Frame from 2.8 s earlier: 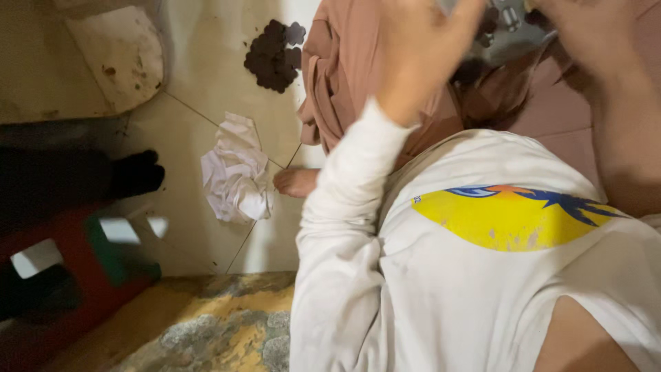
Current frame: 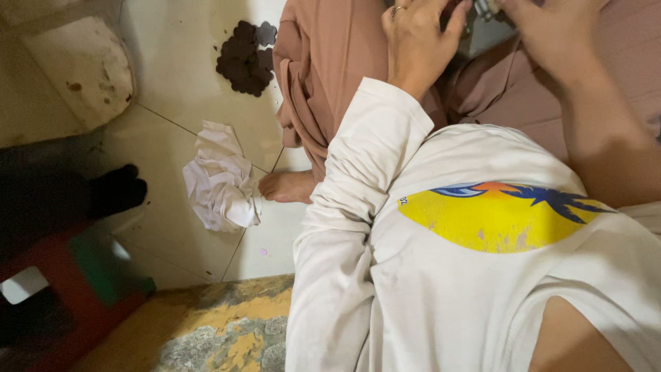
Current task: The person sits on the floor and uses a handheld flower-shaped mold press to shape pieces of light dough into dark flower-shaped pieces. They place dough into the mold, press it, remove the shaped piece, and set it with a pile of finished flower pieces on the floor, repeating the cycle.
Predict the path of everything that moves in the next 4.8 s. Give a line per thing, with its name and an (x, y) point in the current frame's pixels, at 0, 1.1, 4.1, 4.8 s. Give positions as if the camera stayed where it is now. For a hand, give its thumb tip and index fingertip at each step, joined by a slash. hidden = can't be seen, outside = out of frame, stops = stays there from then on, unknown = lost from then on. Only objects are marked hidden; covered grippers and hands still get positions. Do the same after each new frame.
small pale yellow lump: (494, 6) outside hidden outside
dark brown flower-shaped piece: (450, 13) outside outside outside
left hand: (465, 4)/outside outside outside outside

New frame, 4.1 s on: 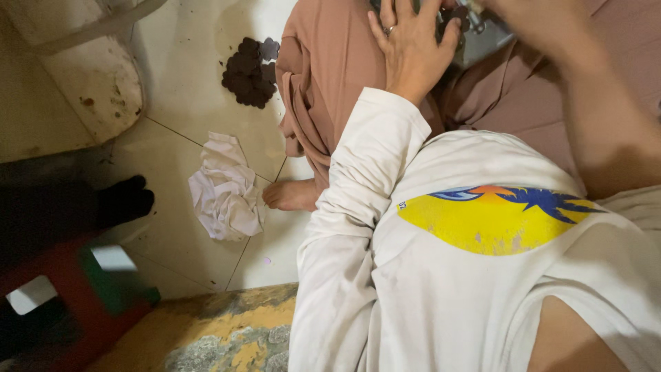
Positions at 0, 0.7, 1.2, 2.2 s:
dark brown flower-shaped piece: (452, 18) (440, 23) (432, 32) hidden
left hand: (454, 23)/(444, 0) (451, 25)/(436, 1) (445, 33)/(430, 14) (450, 79)/(441, 62)

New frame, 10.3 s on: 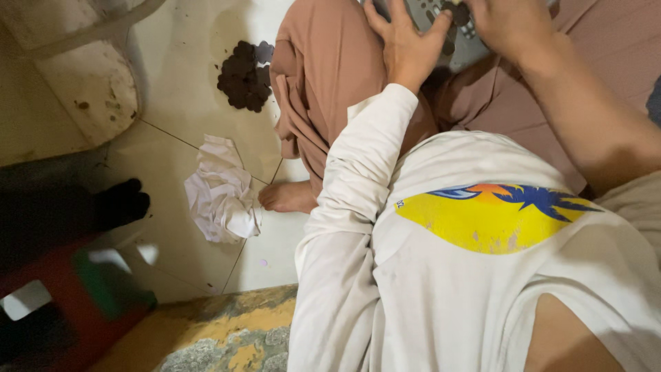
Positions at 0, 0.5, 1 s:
dark brown flower-shaped piece: (458, 14) outside outside
left hand: (449, 12)/outside outside outside

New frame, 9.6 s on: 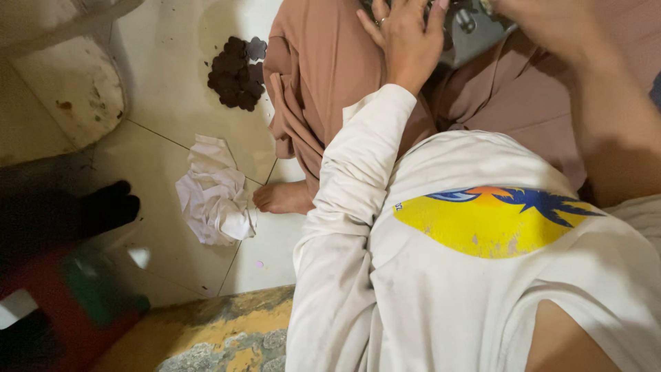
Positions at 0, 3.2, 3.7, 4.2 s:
small pale yellow lump: (487, 5) hidden hidden outside
dark brown flower-shaped piece: hidden (435, 9) outside outside
left hand: (441, 3)/(435, 1) (455, 5)/outside outside outside
right hand: outside/(500, 5) outside unknown

